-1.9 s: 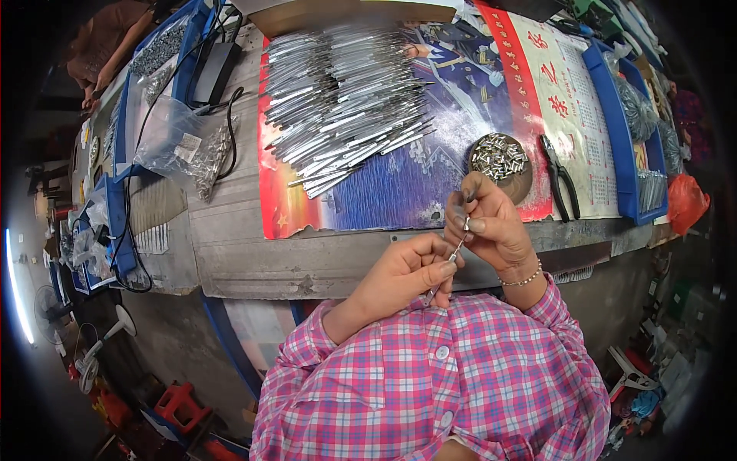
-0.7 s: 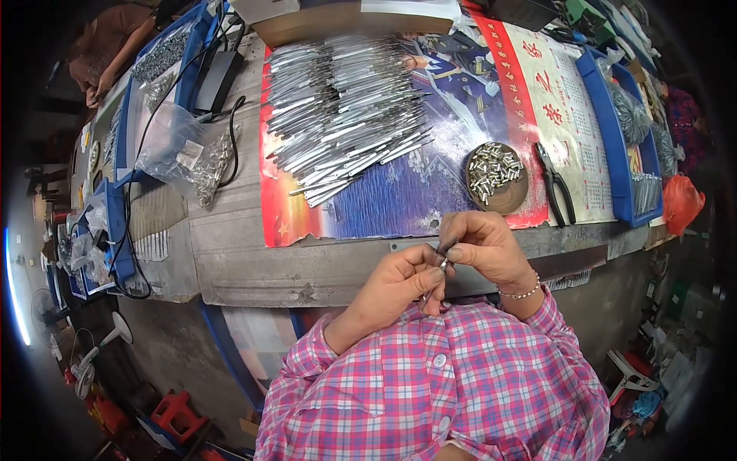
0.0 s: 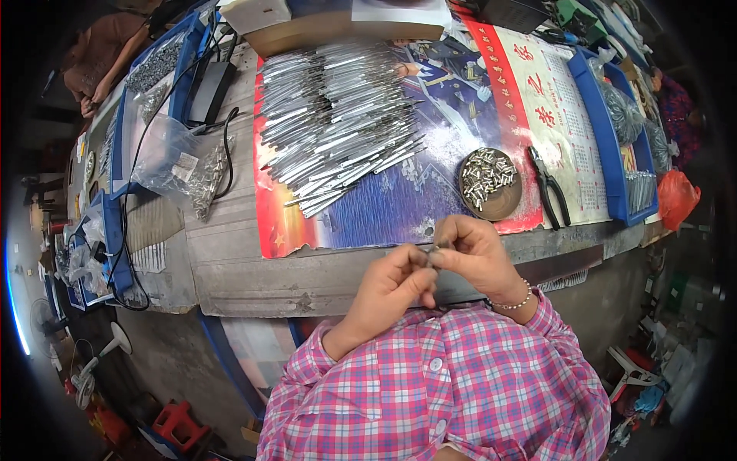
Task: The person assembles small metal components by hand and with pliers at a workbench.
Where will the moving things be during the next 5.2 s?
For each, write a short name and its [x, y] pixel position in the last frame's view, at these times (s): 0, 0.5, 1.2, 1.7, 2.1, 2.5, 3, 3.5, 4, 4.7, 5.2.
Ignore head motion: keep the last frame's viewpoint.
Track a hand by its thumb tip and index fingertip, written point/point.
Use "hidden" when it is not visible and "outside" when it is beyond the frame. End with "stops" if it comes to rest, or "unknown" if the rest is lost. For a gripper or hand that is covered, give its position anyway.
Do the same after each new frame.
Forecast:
thin metal rod with sleeve: [426, 260] [408, 252] [405, 280] [415, 277] [428, 278] [420, 274] [427, 272] [416, 249] [410, 247] [420, 267] [417, 259]
flat metal strip: [435, 248] [421, 243] [405, 80] hidden hidden hidden hidden hidden hidden hidden hidden
flat metal strip: hidden hidden hidden hidden [418, 175] [436, 175] [435, 255] [427, 238] [419, 235] [425, 251] [427, 250]
left hand: [430, 272]/[427, 271] [414, 258]/[407, 261] [403, 292]/[406, 286] [413, 284]/[414, 282] [424, 287]/[428, 284] [417, 283]/[421, 280] [426, 268]/[434, 273] [419, 255]/[414, 254] [424, 260]/[422, 261] [421, 265]/[420, 270] [421, 267]/[423, 268]
right hand: [441, 262]/[440, 254] [419, 248]/[425, 245] [426, 97]/[417, 89] [472, 106]/[464, 99] [448, 171]/[446, 167] [444, 185]/[441, 176] [438, 260]/[428, 256] [422, 242]/[429, 244] [419, 238]/[427, 240] [429, 260]/[435, 262] [427, 255]/[431, 255]

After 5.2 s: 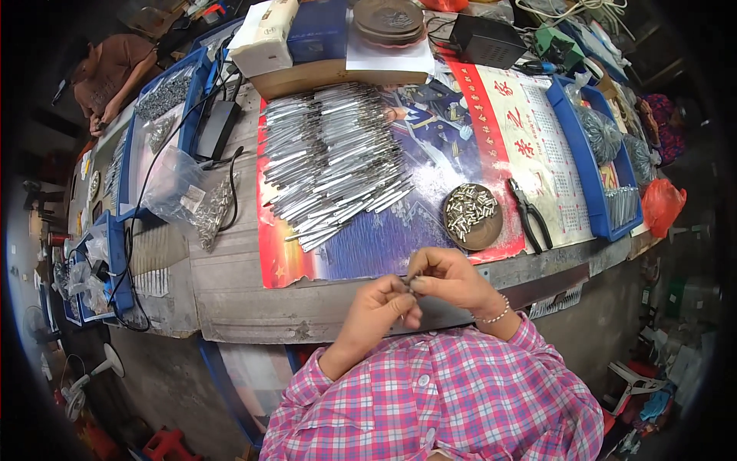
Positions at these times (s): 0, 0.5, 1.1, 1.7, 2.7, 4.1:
thin metal rod with sleeve: [407, 287] [395, 280] hidden hidden [388, 288] [411, 305]
flat metal strip: [415, 278] [407, 272] hidden hidden [397, 311] [418, 287]
left hand: [410, 295]/[412, 295] [396, 286]/[395, 284] [387, 276]/[391, 273] [401, 275]/[403, 273] [385, 286]/[395, 293] [411, 306]/[423, 320]
right hand: [415, 283]/[419, 283] [406, 274]/[409, 276] [391, 294]/[381, 284] [395, 298]/[392, 296] [391, 316]/[404, 335] [426, 276]/[422, 277]

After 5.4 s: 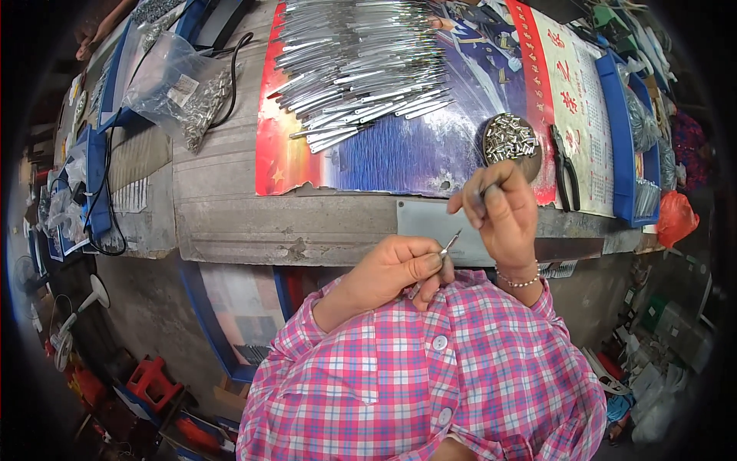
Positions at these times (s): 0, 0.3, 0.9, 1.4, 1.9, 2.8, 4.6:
black pliers: [563, 164] [563, 164] [563, 164] [563, 164] [563, 164] [518, 197] [458, 218]
thin metal rod with sleeve: [443, 252] [437, 249] [436, 252] [439, 253] [435, 233] [445, 217] [430, 202]
flat metal strip: [487, 190] [449, 229] [450, 231] [450, 233] hidden hidden hidden
left hand: [438, 252]/[445, 278] [433, 249]/[440, 275] [432, 255]/[439, 280] [435, 254]/[440, 279] [434, 239]/[443, 260] [442, 219]/[459, 225] [433, 218]/[426, 216]
right hand: [484, 193]/[473, 190] [458, 222]/[449, 220] [457, 226]/[453, 227] [460, 224]/[455, 225] [551, 176]/[546, 159] [520, 244]/[503, 238] [460, 253]/[468, 242]

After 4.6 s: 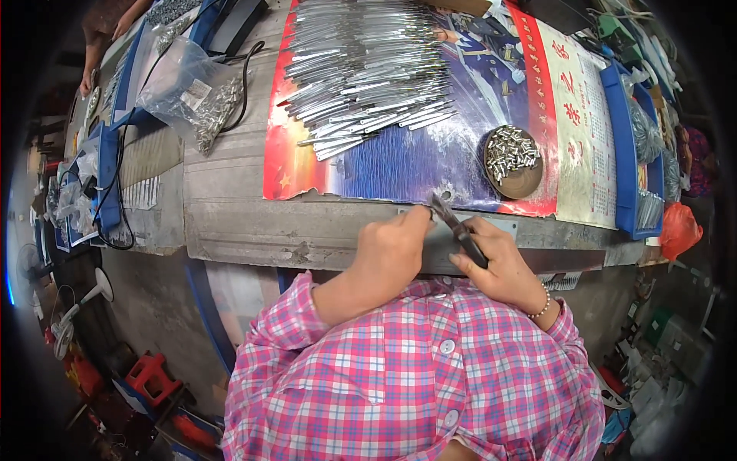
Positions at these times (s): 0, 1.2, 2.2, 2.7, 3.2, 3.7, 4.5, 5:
black pliers: [457, 228] [510, 222] [568, 179] stops
thin metal rod with sleeve: [430, 212] [435, 209] [427, 220] [405, 207] [392, 228] [373, 228] [363, 205] [372, 203]
flat metal strip: hidden hidden [436, 200] [417, 196] [401, 209] [452, 161] [394, 177] [389, 178]
left hand: [432, 228]/[426, 225] [428, 207]/[441, 229] [418, 216]/[435, 225] [404, 212]/[401, 213] [384, 228]/[399, 237] [374, 231]/[384, 239] [368, 210]/[372, 202] [366, 210]/[372, 202]
right hand: [458, 263]/[467, 252] [502, 252]/[501, 237] [439, 208]/[430, 200] [415, 196]/[417, 199] [408, 200]/[408, 201] [457, 146]/[453, 153] [397, 164]/[396, 171] [393, 166]/[393, 173]

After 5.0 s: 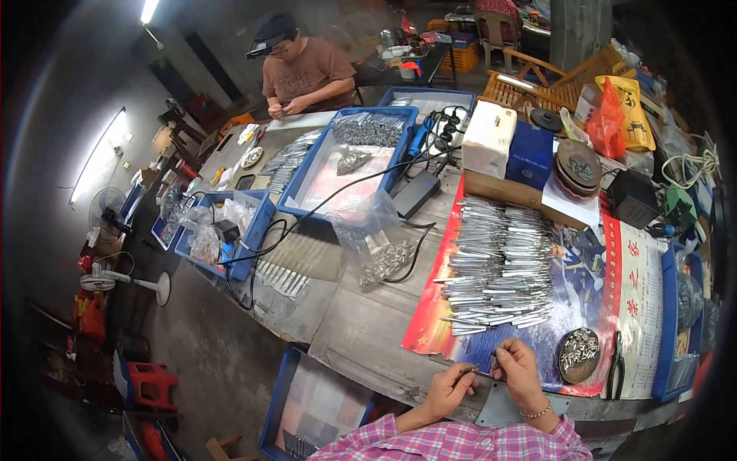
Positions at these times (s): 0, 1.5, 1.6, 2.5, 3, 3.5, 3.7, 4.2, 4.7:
thin metal rod with sleeve: [474, 371] [478, 382] [479, 382] [481, 382] [483, 382] stops
flat metal strip: [495, 357] [490, 374] stops
left hand: [470, 375]/[474, 370] [474, 386]/[481, 380] [476, 387]/[483, 383] [479, 385]/[484, 385] [480, 386]/[486, 384] stops
right hand: [501, 349]/[499, 354] [496, 368]/[493, 371] [494, 370]/[491, 373] [490, 370]/[485, 375] [498, 367]/[485, 375] stops

